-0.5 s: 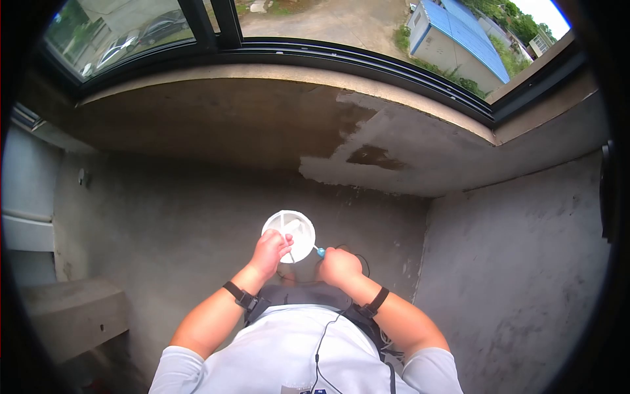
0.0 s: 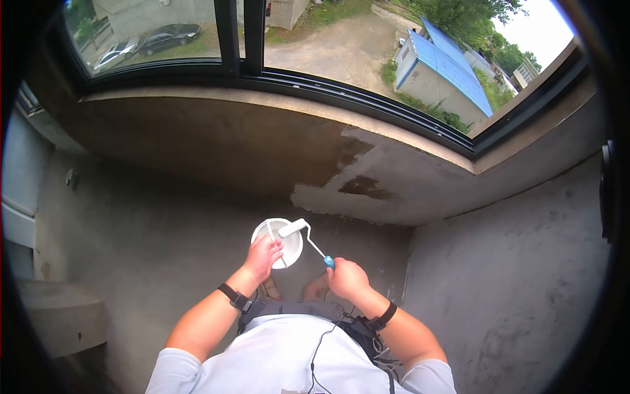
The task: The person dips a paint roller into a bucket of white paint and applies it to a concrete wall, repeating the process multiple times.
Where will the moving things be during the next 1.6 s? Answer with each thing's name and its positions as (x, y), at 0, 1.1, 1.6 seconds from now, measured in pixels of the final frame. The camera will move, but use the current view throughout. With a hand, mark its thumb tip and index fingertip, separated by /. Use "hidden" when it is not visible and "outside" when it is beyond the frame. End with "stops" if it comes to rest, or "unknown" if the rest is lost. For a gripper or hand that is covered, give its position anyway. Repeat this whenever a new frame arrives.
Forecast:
small white paint bucket: (277, 243) (196, 305) (206, 323)
paint roller with blue handle: (310, 241) (335, 142) (326, 145)
left hand: (274, 241)/(276, 239) (184, 295)/(191, 299) (189, 317)/(195, 319)
right hand: (333, 272)/(339, 272) (346, 178)/(343, 180) (329, 182)/(327, 187)

